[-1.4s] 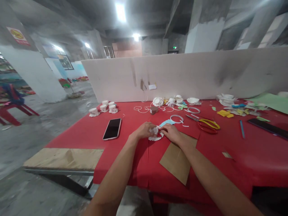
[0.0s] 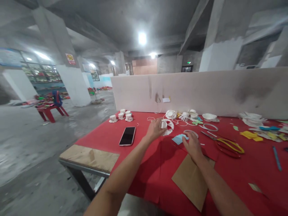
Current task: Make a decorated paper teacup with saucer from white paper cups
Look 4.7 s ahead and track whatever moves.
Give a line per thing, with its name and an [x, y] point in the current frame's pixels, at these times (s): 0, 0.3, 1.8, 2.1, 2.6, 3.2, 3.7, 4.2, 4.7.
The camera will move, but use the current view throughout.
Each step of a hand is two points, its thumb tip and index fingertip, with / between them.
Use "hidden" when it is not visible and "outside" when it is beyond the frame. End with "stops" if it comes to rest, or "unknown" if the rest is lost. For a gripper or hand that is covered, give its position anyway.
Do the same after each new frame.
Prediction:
white paper teacup with wide saucer: [166, 127] [129, 118] [115, 126] stops
left hand: [165, 129]/[163, 119] [131, 119]/[127, 114] [171, 140]/[165, 145] [170, 138]/[166, 144] [162, 133]/[161, 138] [160, 135]/[161, 134] [163, 139]/[164, 138] [163, 138]/[164, 138] [166, 139]/[166, 140]

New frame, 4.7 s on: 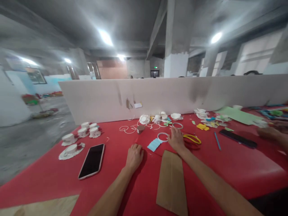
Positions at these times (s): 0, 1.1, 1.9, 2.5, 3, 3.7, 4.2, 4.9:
smartphone in pink case: [92, 161] [97, 156] [106, 158] [102, 162] stops
left hand: [143, 151]/[143, 151] [106, 154]/[98, 147] [110, 155]/[103, 146] [99, 170]/[96, 158] [94, 137]/[96, 144] [96, 138]/[99, 145] stops
right hand: [172, 135]/[171, 129] [152, 149]/[151, 149] [151, 150]/[150, 149] [146, 151]/[145, 150] [109, 167]/[103, 167] [112, 164]/[108, 155] [111, 166]/[106, 159] [103, 167]/[98, 163]

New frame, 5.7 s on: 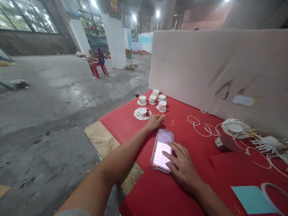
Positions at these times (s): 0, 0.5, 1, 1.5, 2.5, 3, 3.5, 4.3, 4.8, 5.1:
left hand: [165, 115]/[163, 123] [165, 115]/[164, 123] [165, 116]/[164, 123] [165, 115]/[163, 122] [165, 116]/[163, 123] [165, 115]/[163, 122] [193, 163]/[187, 167] outside outside outside
right hand: [168, 162]/[162, 154] [173, 162]/[168, 158] [168, 164]/[163, 154] [178, 156]/[174, 147] [173, 180]/[179, 186] outside outside outside outside outside

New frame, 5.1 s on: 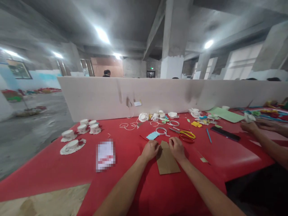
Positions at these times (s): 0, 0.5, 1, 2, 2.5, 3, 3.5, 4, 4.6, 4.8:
short white paper strip: [168, 136] [168, 136] [168, 136] [168, 136] [168, 136] [168, 136] [168, 136] [170, 134] [174, 125] [175, 123]
left hand: [158, 145]/[158, 146] [153, 142]/[152, 138] [157, 144]/[155, 138] [154, 139]/[152, 133] [155, 142]/[154, 137] [158, 146]/[156, 144] stops
right hand: [170, 140]/[168, 141] [164, 131]/[163, 126] [170, 132]/[169, 127] [173, 136]/[171, 130] [176, 136]/[175, 130] [171, 137]/[168, 136] [174, 136]/[172, 130] [173, 132]/[172, 133] [168, 131]/[168, 132] [177, 125]/[176, 125]

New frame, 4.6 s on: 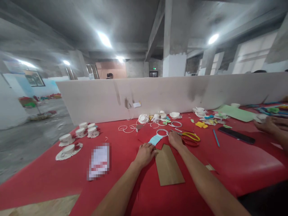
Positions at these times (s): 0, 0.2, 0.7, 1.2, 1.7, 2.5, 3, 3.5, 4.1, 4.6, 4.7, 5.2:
light blue paper piece: [156, 140] [156, 140] [156, 140] [156, 140] [156, 140] [156, 140] [156, 140] [157, 143] [159, 140] [151, 142] [150, 142] [153, 143]
thin white tape roll: [162, 133] [162, 133] [162, 133] [162, 133] [162, 133] [161, 133] [170, 131] [170, 134] stops
left hand: [156, 151]/[155, 149] [156, 151]/[155, 149] [156, 151]/[154, 148] [156, 148]/[154, 140] [155, 151]/[155, 149] [153, 148]/[153, 146] [153, 149]/[152, 147] [153, 149]/[152, 149] [153, 150]/[153, 149] [150, 142]/[149, 144] stops
right hand: [169, 134]/[170, 135] [178, 127]/[177, 127] [181, 130]/[180, 126] [170, 140]/[168, 134] [169, 141]/[167, 140] [160, 136]/[159, 134] [170, 134]/[168, 133] [158, 141]/[157, 138] [161, 136]/[159, 136] [155, 136]/[153, 138] [157, 134]/[153, 136] [155, 140]/[155, 136]

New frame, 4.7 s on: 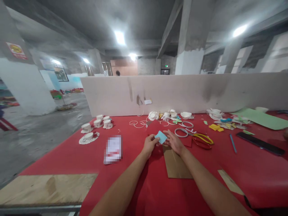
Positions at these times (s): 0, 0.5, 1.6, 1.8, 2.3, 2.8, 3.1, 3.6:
left hand: [160, 138]/[158, 141] [161, 137]/[158, 141] [157, 136]/[157, 138] [157, 136]/[157, 138] [157, 136]/[158, 137] [156, 135]/[155, 138] [156, 135]/[156, 138] [153, 133]/[155, 135]
right hand: [168, 131]/[163, 133] [166, 137]/[165, 134] [164, 137]/[164, 140] [165, 136]/[164, 139] [166, 135]/[165, 137] [165, 135]/[165, 137] [166, 135]/[166, 137] [172, 134]/[171, 129]

